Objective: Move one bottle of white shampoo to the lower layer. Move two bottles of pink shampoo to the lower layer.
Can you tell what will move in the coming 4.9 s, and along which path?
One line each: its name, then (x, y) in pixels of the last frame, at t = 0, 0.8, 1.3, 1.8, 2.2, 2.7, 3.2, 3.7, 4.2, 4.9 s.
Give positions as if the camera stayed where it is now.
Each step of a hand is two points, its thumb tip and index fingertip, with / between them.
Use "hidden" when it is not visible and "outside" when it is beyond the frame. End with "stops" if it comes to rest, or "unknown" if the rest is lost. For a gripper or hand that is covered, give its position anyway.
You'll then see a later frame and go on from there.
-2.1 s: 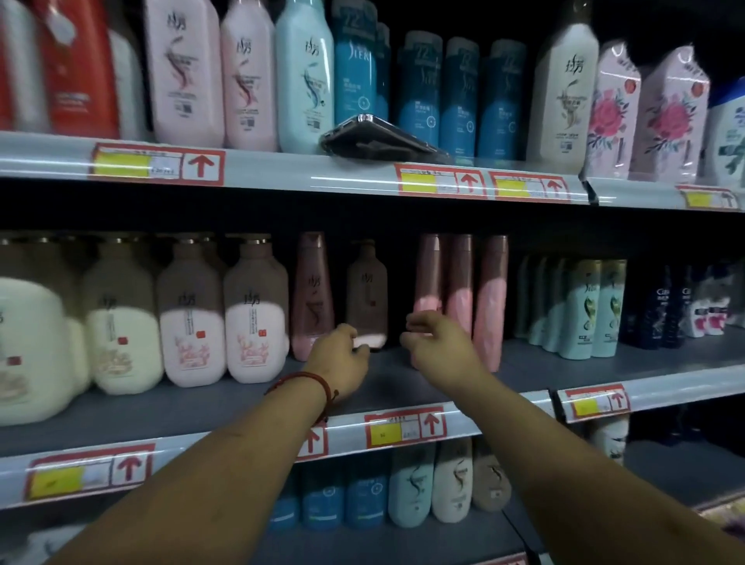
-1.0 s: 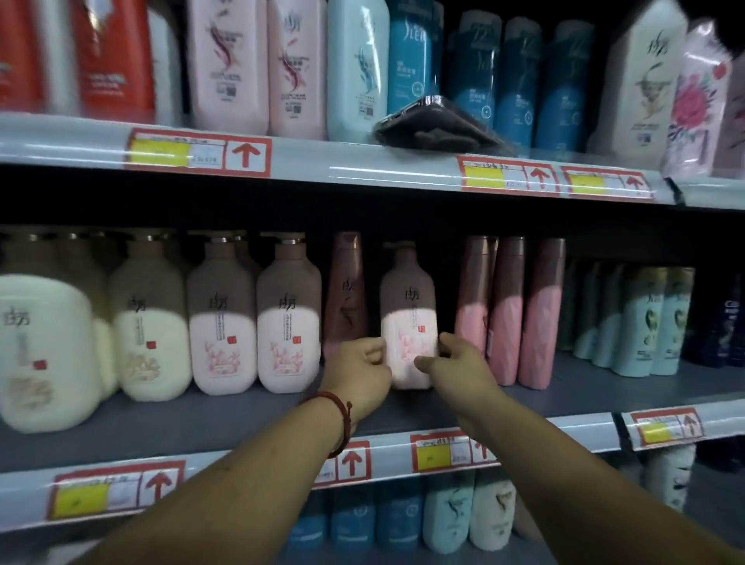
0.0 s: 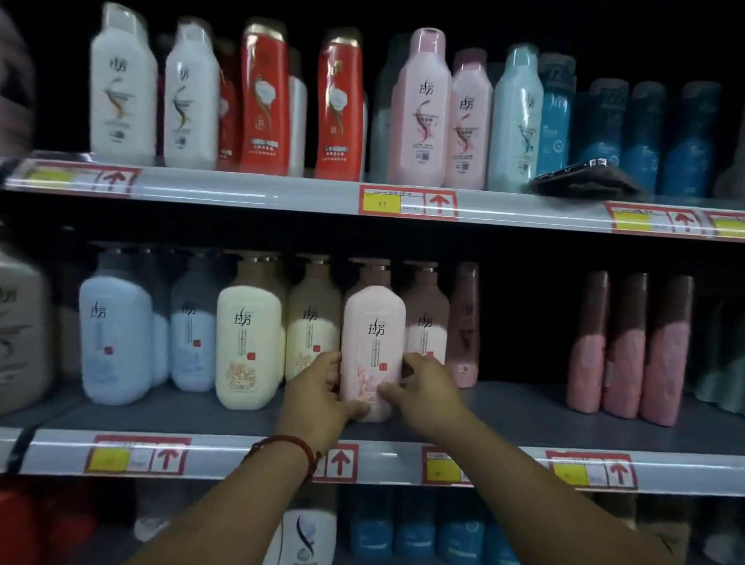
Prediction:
tapered pink shampoo bottle: (588, 343) (588, 343) (588, 343) (581, 336) (528, 334) (508, 326) stops
tapered pink shampoo bottle: (626, 346) (626, 346) (626, 346) (626, 346) (626, 346) (626, 346) (626, 346) (626, 346) (626, 344) (551, 344)
tapered pink shampoo bottle: (668, 351) (668, 351) (668, 351) (668, 351) (668, 351) (668, 351) (668, 351) (668, 351) (665, 349) (576, 342)
left hand: (368, 406)/(354, 361) (387, 377)/(385, 365) (559, 392)/(544, 372) (592, 387)/(565, 366) (523, 385)/(516, 374) (495, 397)/(501, 383) (497, 388)/(482, 370) (518, 372)/(511, 374) (634, 397)/(589, 364) (582, 393)/(550, 360)
right hand: (380, 384)/(389, 369) (493, 384)/(494, 360) (610, 390)/(602, 378) (616, 403)/(595, 381) (523, 385)/(544, 370) (505, 372)/(526, 372) (502, 371)/(525, 371) (532, 377)/(548, 357) (685, 394)/(691, 368) (567, 392)/(588, 345)

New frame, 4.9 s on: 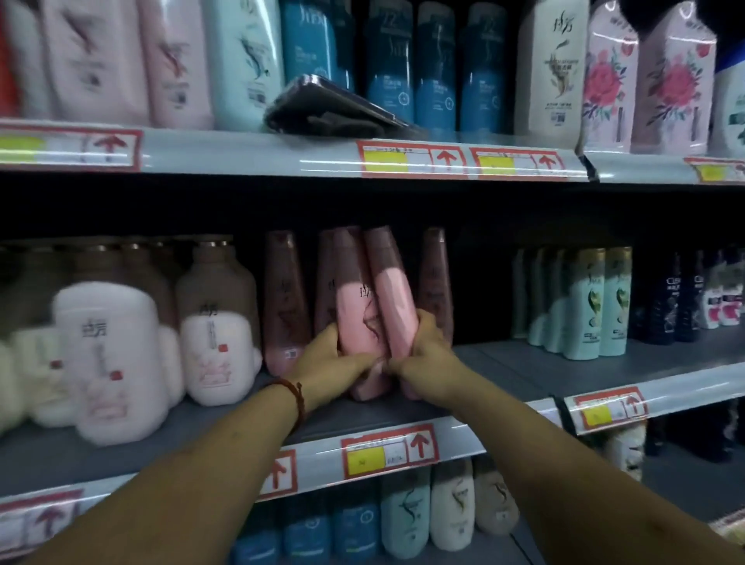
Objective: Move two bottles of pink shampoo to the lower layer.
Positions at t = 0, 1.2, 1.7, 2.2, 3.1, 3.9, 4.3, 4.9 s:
tapered pink shampoo bottle: (359, 315) (301, 313) (296, 312) (288, 311) stops
tapered pink shampoo bottle: (396, 308) (351, 310) (355, 309) (346, 308) stops
tapered pink shampoo bottle: (435, 288) (435, 288) (435, 288) (435, 288) (435, 288) (435, 288) (435, 288) (420, 301)
left hand: (383, 366)/(367, 332) (308, 371)/(280, 328) (295, 366)/(266, 323) (296, 365)/(267, 323) (302, 369)/(307, 368) (414, 305)/(422, 340) (399, 293)/(410, 314) (377, 301)/(395, 339)
right hand: (381, 364)/(409, 309) (323, 368)/(366, 344) (337, 375)/(365, 342) (336, 371)/(359, 338) (340, 368)/(355, 342) (470, 306)/(447, 327) (478, 295)/(458, 314) (455, 311)/(436, 343)

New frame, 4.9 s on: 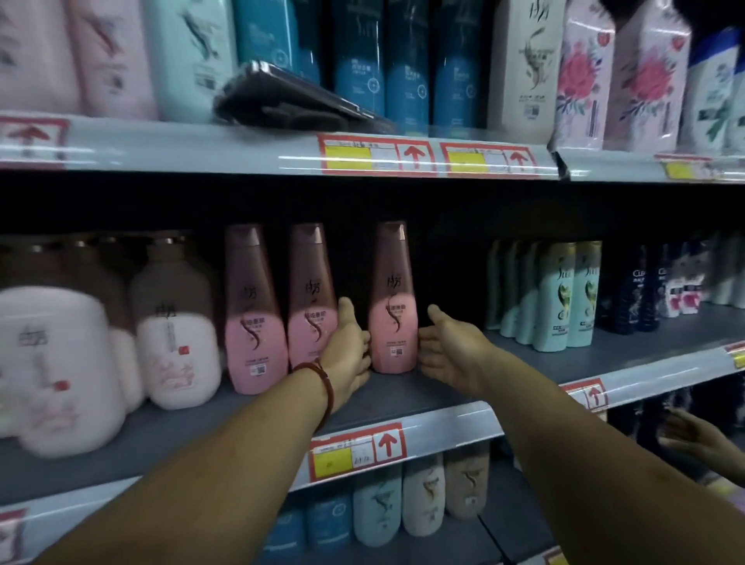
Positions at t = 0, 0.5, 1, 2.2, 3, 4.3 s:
tapered pink shampoo bottle: (392, 298) (291, 322) (251, 323) stops
left hand: (348, 299)/(368, 335) (275, 370)/(276, 382) (254, 411)/(230, 390) (250, 410)/(235, 385) (253, 404)/(233, 387) (253, 409)/(232, 395)
right hand: (428, 308)/(410, 339) (310, 383)/(317, 382) (267, 399)/(288, 387) (256, 391)/(273, 393) (323, 360)/(340, 344) (381, 303)/(347, 334)

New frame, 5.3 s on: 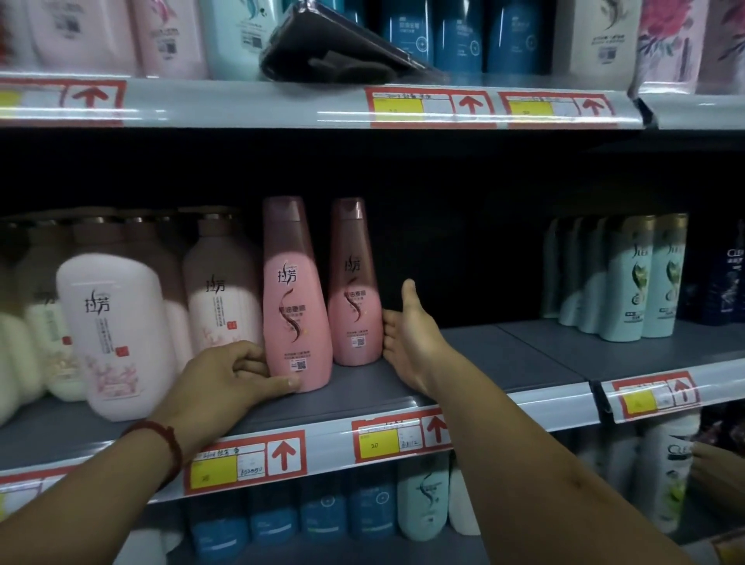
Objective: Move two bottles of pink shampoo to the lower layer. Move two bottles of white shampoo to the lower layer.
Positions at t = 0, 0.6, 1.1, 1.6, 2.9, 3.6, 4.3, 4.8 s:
pale pink pump bottle: (114, 324) (114, 324) (114, 324) (130, 322) stops
left hand: (304, 386)/(286, 368) (281, 379)/(265, 370) (100, 378)/(52, 344) (106, 406)/(102, 376) outside outside outside outside
right hand: (403, 284)/(367, 318) (369, 301)/(373, 320) (167, 349)/(174, 353) (142, 398)/(159, 375) (1, 382)/(38, 382) (62, 391)/(101, 364) (56, 397)/(90, 364) (50, 395)/(88, 363)

